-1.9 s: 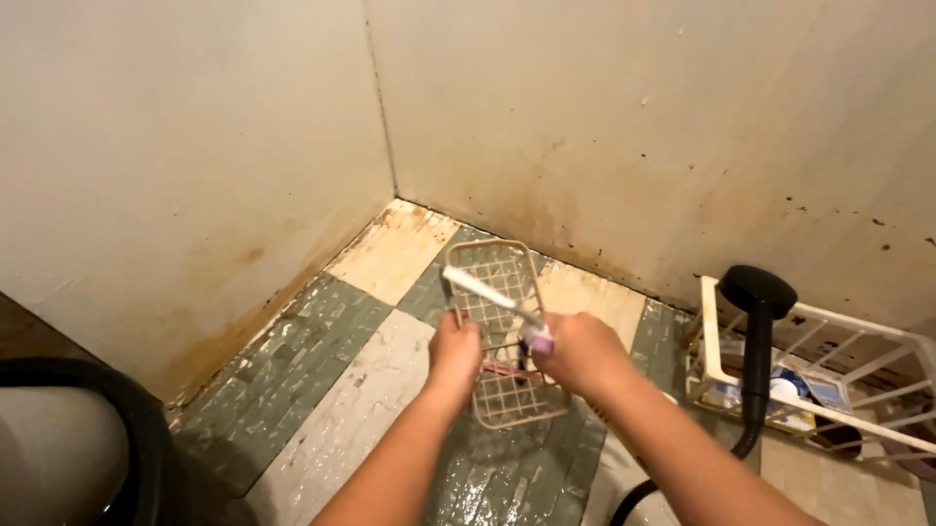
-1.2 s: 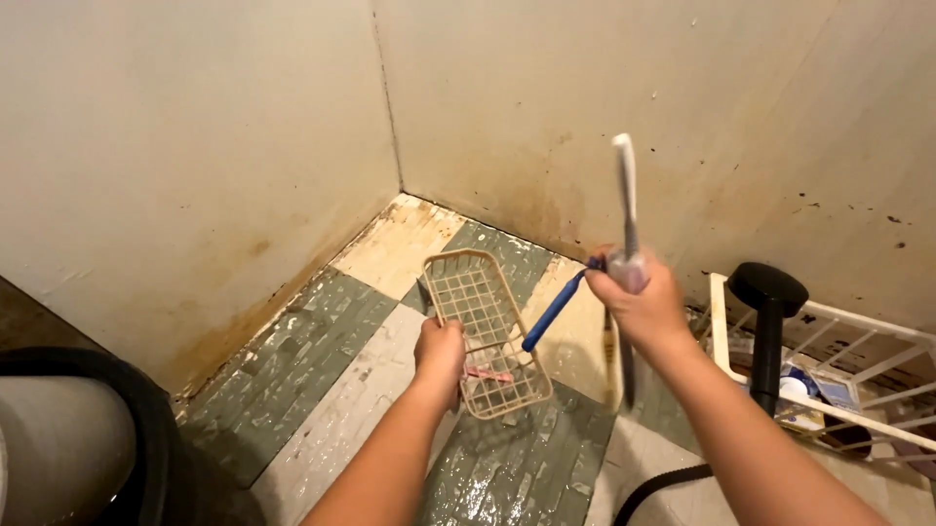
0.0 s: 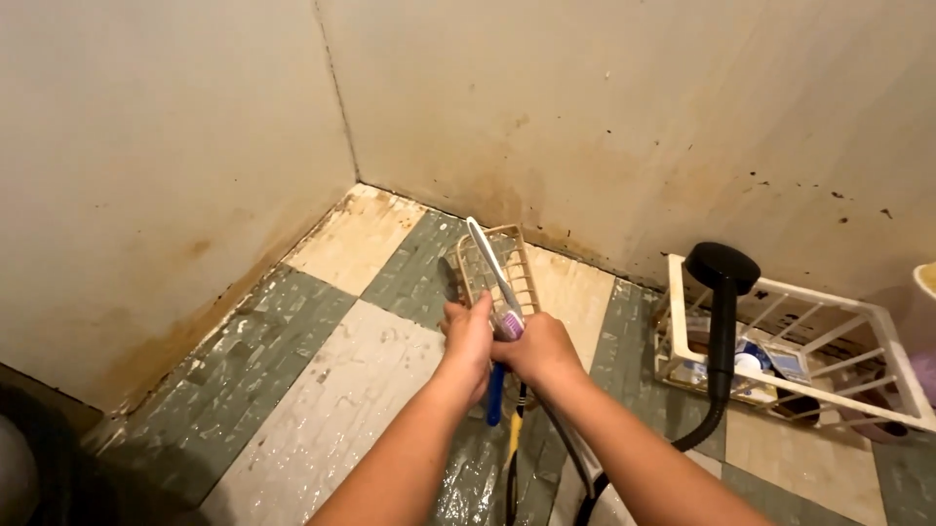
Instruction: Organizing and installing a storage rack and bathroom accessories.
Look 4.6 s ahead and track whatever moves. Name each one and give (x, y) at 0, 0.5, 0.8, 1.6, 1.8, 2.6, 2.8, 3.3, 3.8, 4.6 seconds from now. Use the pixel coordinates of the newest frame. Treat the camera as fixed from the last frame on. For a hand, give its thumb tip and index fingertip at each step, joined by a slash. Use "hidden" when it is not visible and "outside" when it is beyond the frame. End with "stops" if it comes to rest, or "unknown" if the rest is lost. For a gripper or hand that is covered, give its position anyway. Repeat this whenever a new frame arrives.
beige plastic grid basket: (497, 285) (472, 321) (462, 306) (476, 312) stops
black and yellow toothbrush: (516, 431) (550, 347) (562, 333) (543, 357) (543, 357) (543, 357) (543, 357) (543, 357) (600, 346) (583, 319)
white toothbrush: (491, 266) (578, 222) (652, 267) (636, 278) (596, 275) (587, 332) (588, 336) (583, 363) (603, 343) (603, 343)
pink and white toothbrush: (509, 327) (608, 343) (634, 374) (628, 390) (593, 388) (580, 379) (571, 372) (579, 378) (562, 342) (561, 352)
blue-grey toothbrush: (567, 438) (622, 395) (614, 400) (589, 389) (545, 396) (556, 376) (545, 371) (547, 350) (543, 326) (543, 326)
blue razor: (496, 392) (584, 344) (591, 345) (575, 351) stops
slim pink-red razor: hidden (524, 309) (594, 306) (591, 314) stops
left hand: (485, 291)/(471, 305) (452, 298)/(433, 319) (432, 305)/(449, 317) (470, 319)/(473, 325) (556, 369)/(550, 363) (564, 388)/(571, 398) (549, 383)/(545, 384) (545, 371)/(537, 346) (543, 369)/(544, 361) (565, 381)/(573, 384)
right hand: (488, 349)/(509, 347) (557, 304)/(568, 307) (609, 315)/(617, 328) (597, 323)/(604, 335) (551, 315)/(564, 329) (577, 352)/(567, 360) (575, 356)/(568, 365) (598, 334)/(591, 348) (577, 406)/(574, 391) (569, 366)/(571, 367)

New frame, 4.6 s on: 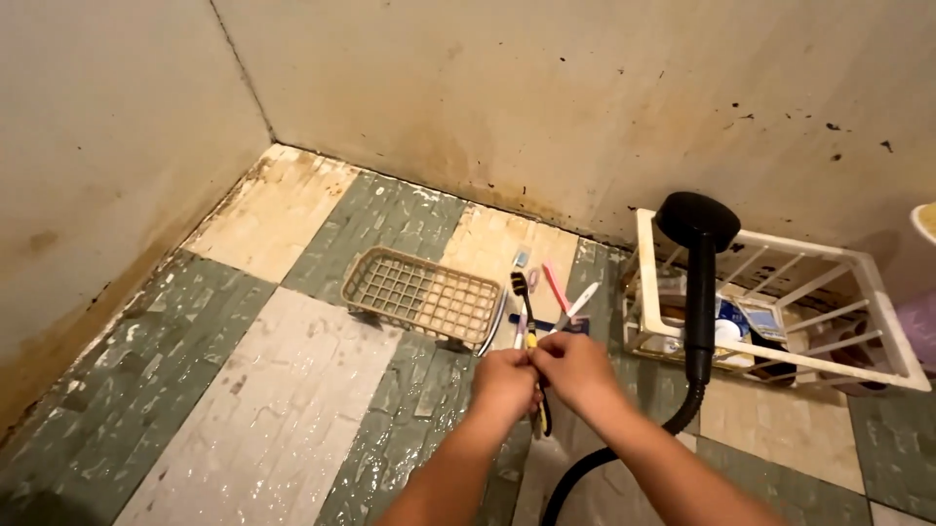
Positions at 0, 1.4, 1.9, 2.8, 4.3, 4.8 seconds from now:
black and yellow toothbrush: (532, 345) outside outside outside hidden hidden
left hand: (535, 366)/(544, 367) (822, 329)/(809, 327) (798, 335)/(782, 332) (631, 239)/(627, 241) outside (219, 501)/(208, 481)
right hand: (538, 350)/(541, 350) outside outside outside outside (357, 523)/(347, 500)

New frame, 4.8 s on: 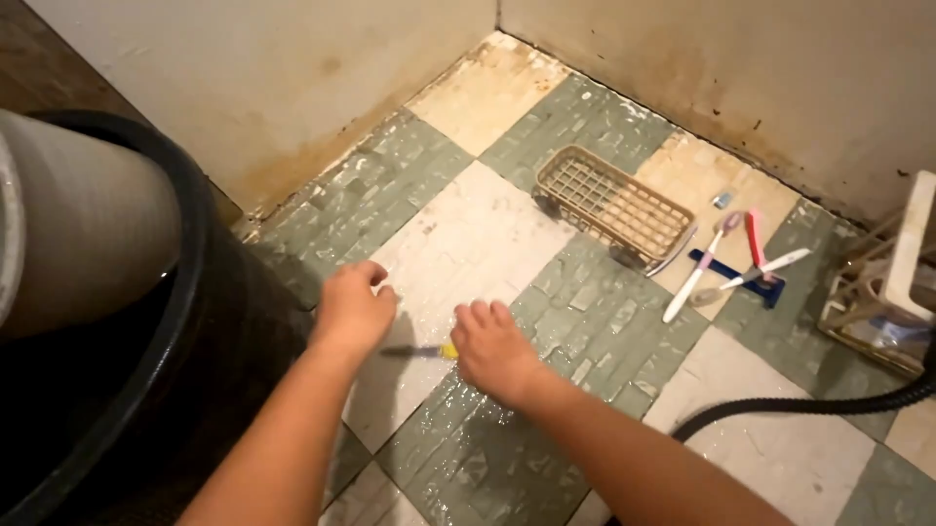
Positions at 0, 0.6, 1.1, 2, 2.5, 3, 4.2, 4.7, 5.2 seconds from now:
yellow-handled scissors: (439, 351) (648, 190) (609, 184) (489, 165) (489, 165) (489, 165) hidden hidden hidden
black bucket with grey dipper inside: (110, 329) (110, 329) (110, 329) (136, 342) (176, 354) (347, 324) hidden hidden hidden
left hand: (387, 288)/(381, 273) (423, 254)/(419, 241) (434, 176)/(438, 158) outside/(14, 406) (53, 415)/(85, 442) (199, 308)/(210, 343) unknown
right hand: (470, 352)/(467, 333) (617, 222)/(665, 193) (592, 209)/(610, 176) (245, 192)/(280, 200) (266, 215)/(309, 227) (494, 247)/(527, 265) unknown

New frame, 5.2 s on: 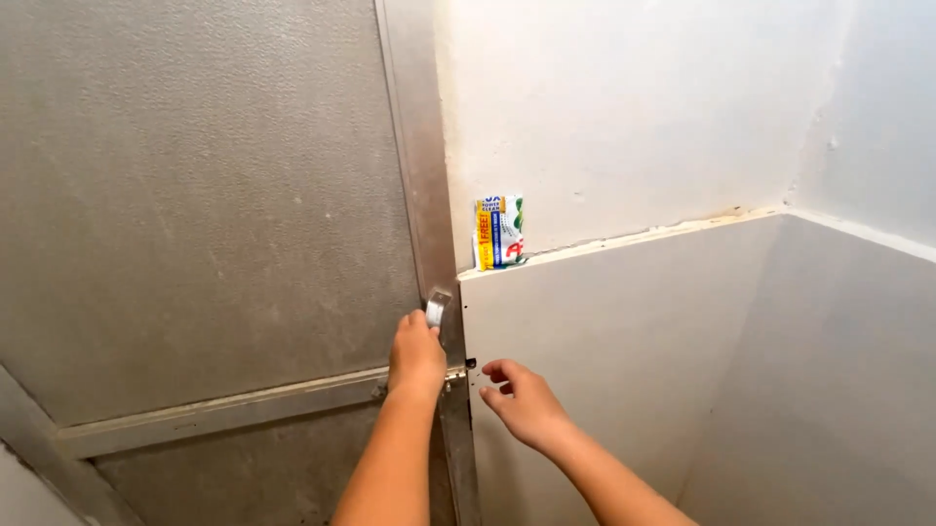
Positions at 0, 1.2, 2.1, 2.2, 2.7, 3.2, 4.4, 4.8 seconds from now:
grey metal door: (234, 263) (234, 263) (245, 274) (234, 269) (244, 284) (267, 318) (298, 345) (223, 386)
left hand: (433, 325)/(424, 323) (436, 296)/(427, 315) (429, 318)/(417, 329) (430, 317)/(427, 337) (430, 319)/(425, 333) (440, 319)/(433, 335) (541, 427)/(534, 423) outside
right hand: (483, 390)/(488, 372) (453, 315)/(459, 321) (432, 298)/(416, 315) (432, 301)/(413, 314) (436, 307)/(422, 316) (441, 305)/(421, 316) (492, 396)/(472, 398) (463, 513)/(449, 515)

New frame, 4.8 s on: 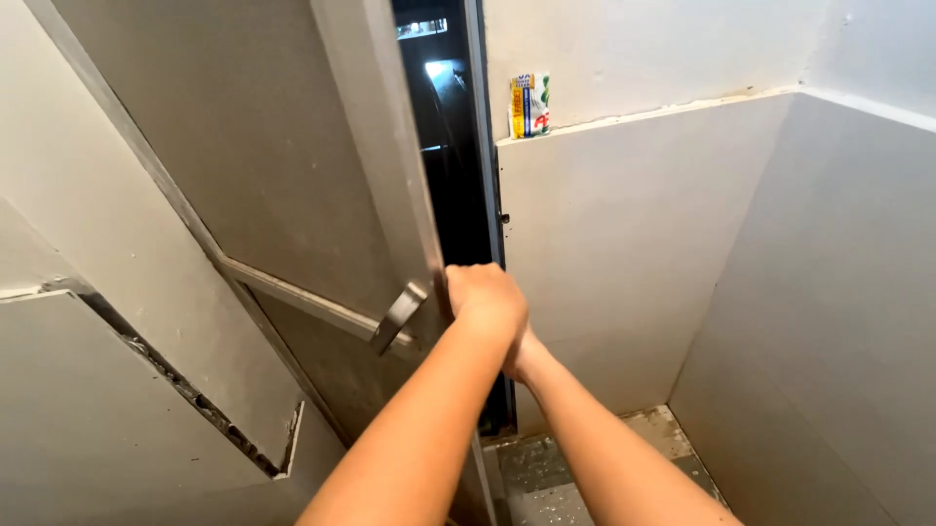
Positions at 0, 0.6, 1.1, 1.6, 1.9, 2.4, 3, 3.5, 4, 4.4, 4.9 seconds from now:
grey metal door: (300, 219) (156, 275) outside outside outside outside outside hidden hidden hidden hidden
left hand: (507, 300)/(496, 304) (371, 364)/(358, 370) (336, 311)/(318, 287) (309, 269)/(287, 229) (247, 258)/(213, 226) (283, 226)/(254, 200) (409, 150)/(400, 140) (429, 140)/(427, 137) (458, 142)/(453, 149) (464, 140)/(457, 148) (469, 146)/(469, 150)
right hand: (475, 295)/(466, 302) (378, 384)/(363, 403) (331, 415)/(311, 413) (356, 380)/(319, 356) (364, 232)/(361, 193) (362, 193)/(364, 168) (427, 170)/(436, 153) (434, 166)/(447, 149) (464, 189)/(483, 170) (461, 180)/(484, 163) (455, 169)/(475, 153)

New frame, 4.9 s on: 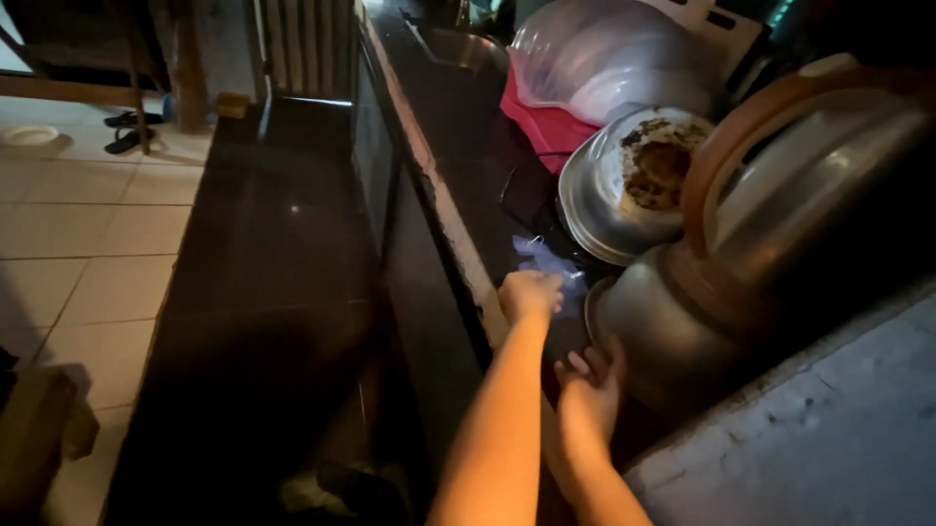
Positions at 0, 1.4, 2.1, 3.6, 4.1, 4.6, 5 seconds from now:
clear adhesive wall hooks: (556, 275) (563, 274) (582, 300) (557, 324) (529, 319) (822, 452) outside
clear adhesive wall hooks: (534, 254) (534, 254) (534, 254) (533, 269) (450, 268) (528, 307) outside
left hand: (559, 276)/(552, 279) (545, 277)/(545, 287) (538, 289)/(533, 249) (548, 281)/(550, 281) (499, 286)/(503, 286) unknown
right hand: (568, 369)/(613, 336) (577, 274)/(587, 264) (599, 304)/(598, 305) (585, 325)/(591, 318) (618, 328)/(618, 309) unknown

